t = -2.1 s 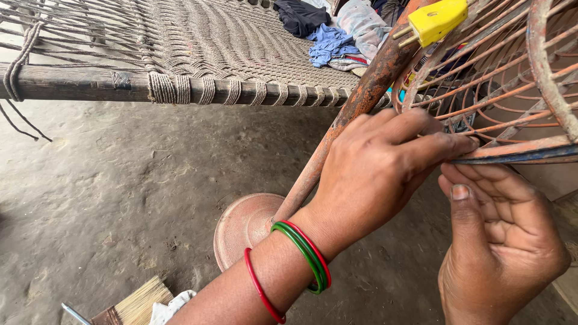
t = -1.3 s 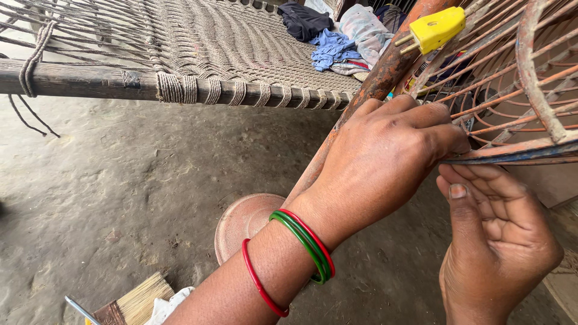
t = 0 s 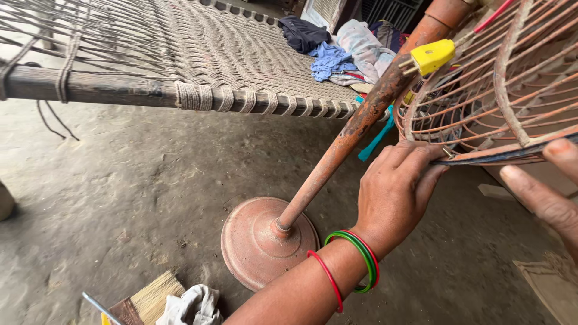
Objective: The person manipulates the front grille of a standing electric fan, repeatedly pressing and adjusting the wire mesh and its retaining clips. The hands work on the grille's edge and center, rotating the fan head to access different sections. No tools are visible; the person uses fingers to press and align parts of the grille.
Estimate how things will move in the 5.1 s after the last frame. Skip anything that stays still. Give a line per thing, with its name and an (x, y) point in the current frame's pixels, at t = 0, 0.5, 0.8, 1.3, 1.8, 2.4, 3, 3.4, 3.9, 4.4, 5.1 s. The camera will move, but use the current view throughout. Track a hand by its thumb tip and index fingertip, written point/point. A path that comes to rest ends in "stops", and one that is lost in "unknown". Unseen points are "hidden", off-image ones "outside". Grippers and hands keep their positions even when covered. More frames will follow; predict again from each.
pedestal fan head with rusty wire grille: (508, 88) (493, 84) (489, 82) (497, 71) (491, 76) (491, 77) (496, 76) (500, 75) (501, 75) (506, 65) (489, 74)
short metal wire tie: (449, 153) (445, 152) (447, 155) (447, 141) (446, 142) (452, 141) (447, 146) (451, 146) (448, 144) (444, 141) (451, 137)
left hand: (443, 169)/(438, 156) (440, 169)/(433, 161) (444, 167)/(437, 163) (440, 149)/(446, 142) (439, 151)/(446, 146) (433, 154)/(435, 140) (436, 181)/(437, 150) (423, 183)/(440, 155) (423, 177)/(440, 152) (434, 153)/(435, 144) (449, 145)/(445, 143)
right hand: (527, 192)/(510, 165) (492, 178)/(460, 154) (483, 175)/(462, 154) (490, 158)/(464, 141) (488, 164)/(462, 145) (476, 168)/(462, 146) (489, 165)/(459, 139) (489, 157)/(464, 142) (494, 159)/(466, 140) (488, 156)/(458, 139) (476, 164)/(463, 143)

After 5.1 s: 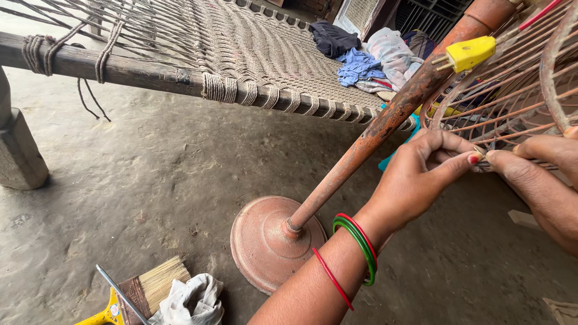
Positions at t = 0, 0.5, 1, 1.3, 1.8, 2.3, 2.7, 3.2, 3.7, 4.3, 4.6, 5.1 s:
pedestal fan head with rusty wire grille: (527, 88) (529, 84) (531, 84) (540, 79) (528, 82) (566, 67) (548, 75) (541, 80) (542, 79) (539, 80) (546, 73) outside
left hand: (476, 159)/(472, 156) (473, 160)/(470, 137) (427, 184)/(475, 163) (402, 193)/(433, 162) (429, 190)/(471, 162) (435, 176)/(442, 164) (458, 162)/(470, 157) (461, 171)/(473, 158) (478, 197)/(466, 161) (474, 199)/(468, 160) (475, 206)/(465, 153) (480, 199)/(466, 155)
right hand: (504, 181)/(492, 158) (514, 171)/(492, 155) (522, 169)/(490, 153) (521, 172)/(496, 156) (518, 170)/(491, 155) (516, 164)/(496, 148) (510, 168)/(490, 154) (515, 172)/(486, 150) (512, 173)/(486, 150) (515, 179)/(489, 151) (509, 175)/(490, 150) (514, 172)/(497, 150)

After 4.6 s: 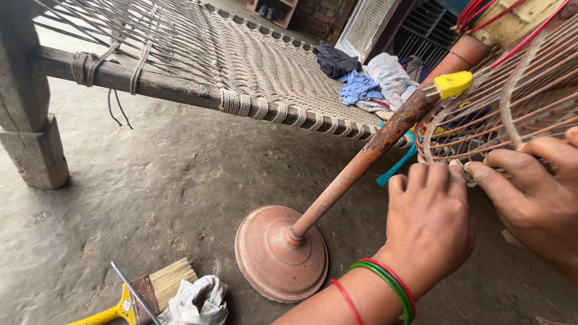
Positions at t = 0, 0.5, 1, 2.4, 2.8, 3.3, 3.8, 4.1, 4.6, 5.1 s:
pedestal fan head with rusty wire grille: (517, 101) (553, 96) (522, 105) (566, 90) (509, 109) stops
left hand: (463, 212)/(454, 165) (466, 206)/(455, 168) (445, 215)/(452, 179) (453, 203)/(451, 175) (389, 187)/(392, 175) (301, 248)/(306, 243) (292, 261)/(292, 257) (287, 261)/(288, 259) (283, 264)/(283, 260) (308, 241)/(311, 237)
right hand: (492, 186)/(474, 164) (494, 183)/(480, 164) (490, 181)/(476, 167) (491, 191)/(476, 165) (431, 225)/(426, 207) (323, 273)/(323, 267) (299, 287)/(300, 283) (297, 287)/(297, 282) (292, 288)/(294, 284) (334, 245)/(334, 242)

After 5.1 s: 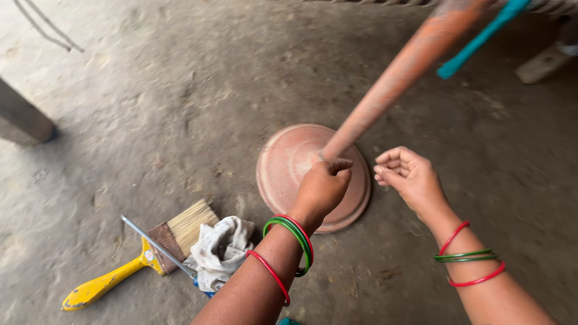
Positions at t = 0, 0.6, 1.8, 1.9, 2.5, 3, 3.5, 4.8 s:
thin metal wire tie: hidden (546, 160) outside (566, 91) hidden hidden hidden hidden
left hand: (345, 171)/(349, 163) (542, 163)/(538, 172) unknown
right hand: (380, 169)/(381, 165) (570, 176)/(566, 166) outside (577, 118)/(576, 107) (550, 106)/(550, 95) unknown

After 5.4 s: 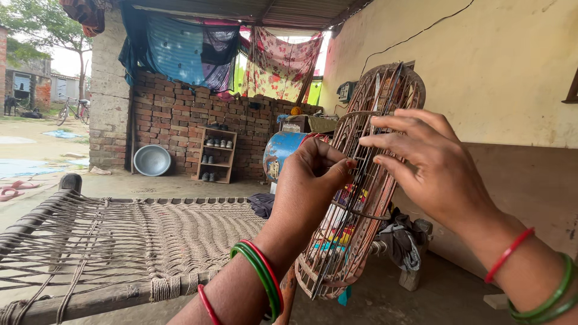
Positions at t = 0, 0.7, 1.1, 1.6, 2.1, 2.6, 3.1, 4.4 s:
pedestal fan head with rusty wire grille: (363, 179) (362, 183) (368, 180) (370, 183) (372, 182) (374, 181) (376, 181) (365, 180)
thin metal wire tie: (358, 160) (356, 158) (364, 154) hidden hidden hidden hidden (347, 142)
left hand: (352, 164)/(343, 163) (348, 160)/(347, 157) (357, 157)/(357, 151) (357, 159)/(357, 152) (360, 153)/(355, 150) (359, 153)/(355, 149) (360, 151)/(355, 149) (337, 145)/(342, 139)

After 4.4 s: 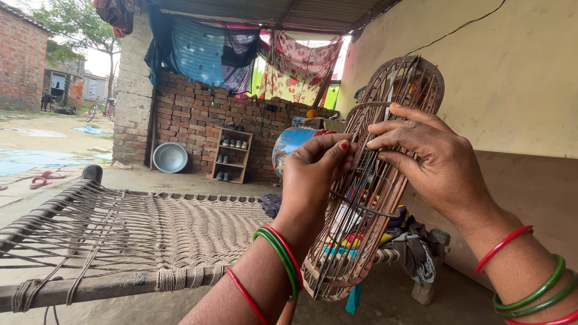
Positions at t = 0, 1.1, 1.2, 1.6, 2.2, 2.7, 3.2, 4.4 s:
thin metal wire tie: (355, 140) (366, 146) stops
left hand: (344, 143)/(349, 137) (361, 142)/(361, 142) (359, 144)/(358, 145) (358, 142)/(360, 144) (358, 145)/(360, 147) (357, 150)/(363, 147) (362, 149)/(361, 147) (358, 148)/(357, 145)

